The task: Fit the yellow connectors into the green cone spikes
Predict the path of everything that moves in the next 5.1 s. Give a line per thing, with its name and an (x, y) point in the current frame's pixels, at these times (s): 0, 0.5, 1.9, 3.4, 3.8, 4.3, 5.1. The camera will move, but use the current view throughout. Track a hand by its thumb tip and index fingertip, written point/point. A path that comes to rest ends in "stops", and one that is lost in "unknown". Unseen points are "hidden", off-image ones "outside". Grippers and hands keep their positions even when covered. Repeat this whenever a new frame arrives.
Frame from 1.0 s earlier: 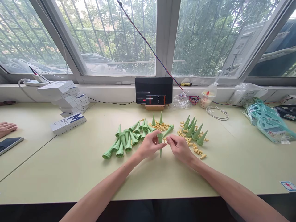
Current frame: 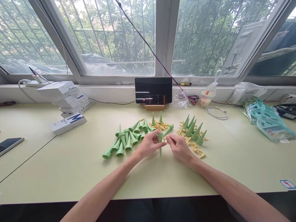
green cone spike: (160, 141) (160, 140) (157, 140) (173, 127) (174, 121) (176, 122) (177, 121)
left hand: (167, 143)/(163, 137) (167, 143)/(163, 137) (160, 135)/(156, 137) (164, 135)/(160, 144) (168, 139)/(165, 146) (167, 140)/(165, 147) (168, 144)/(165, 151)
right hand: (167, 137)/(174, 145) (167, 137)/(172, 145) (162, 144)/(171, 150) (183, 125)/(183, 126) (180, 113)/(180, 115) (179, 115)/(179, 115) (170, 124)/(171, 125)

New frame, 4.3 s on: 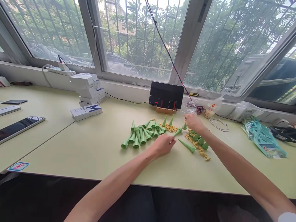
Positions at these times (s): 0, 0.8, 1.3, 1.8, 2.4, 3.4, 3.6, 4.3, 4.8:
green cone spike: (185, 126) (190, 123) stops
green cone spike: (178, 132) (178, 132) (174, 136) (175, 134) (176, 131) (174, 131) (172, 129) stops
left hand: (175, 141)/(172, 147) (175, 144)/(171, 150) (175, 147)/(170, 153) (174, 144)/(168, 150) (171, 131)/(172, 137) stops
right hand: (187, 120)/(186, 121) (179, 127)/(178, 128) (179, 136)/(177, 137) (177, 132)/(176, 134) (178, 128)/(179, 134) (178, 127)/(174, 129) (181, 127)/(179, 127) (188, 136)/(182, 135) (189, 138)/(184, 136)

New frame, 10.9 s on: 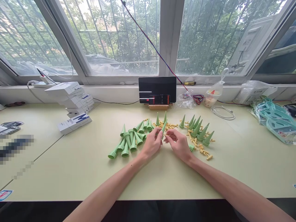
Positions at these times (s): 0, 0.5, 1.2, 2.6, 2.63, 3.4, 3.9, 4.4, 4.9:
right hand: (166, 135)/(167, 135) (166, 134)/(167, 137) (167, 133)/(167, 137) (167, 137)/(165, 133) (167, 137)/(165, 133) (166, 135)/(168, 141) (166, 135)/(168, 141) (165, 137)/(169, 144) (165, 137)/(167, 145)

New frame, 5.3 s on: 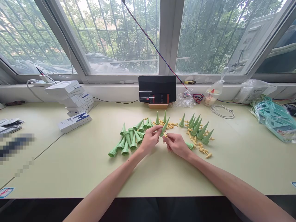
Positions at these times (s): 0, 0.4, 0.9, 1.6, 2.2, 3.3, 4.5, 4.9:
green cone spike: (164, 128) (164, 128) (167, 130) (168, 129) (166, 132) (169, 130) stops
left hand: (164, 129)/(165, 129) (164, 129)/(165, 130) (166, 131)/(168, 131) (167, 136)/(164, 140) (165, 137)/(162, 142) (168, 134)/(167, 139) stops
right hand: (163, 136)/(167, 144) (163, 138)/(166, 134) (162, 138)/(162, 133) (165, 137)/(165, 137) (165, 139)/(161, 131) (166, 136)/(168, 127) (167, 136)/(170, 130) (167, 136)/(172, 130)

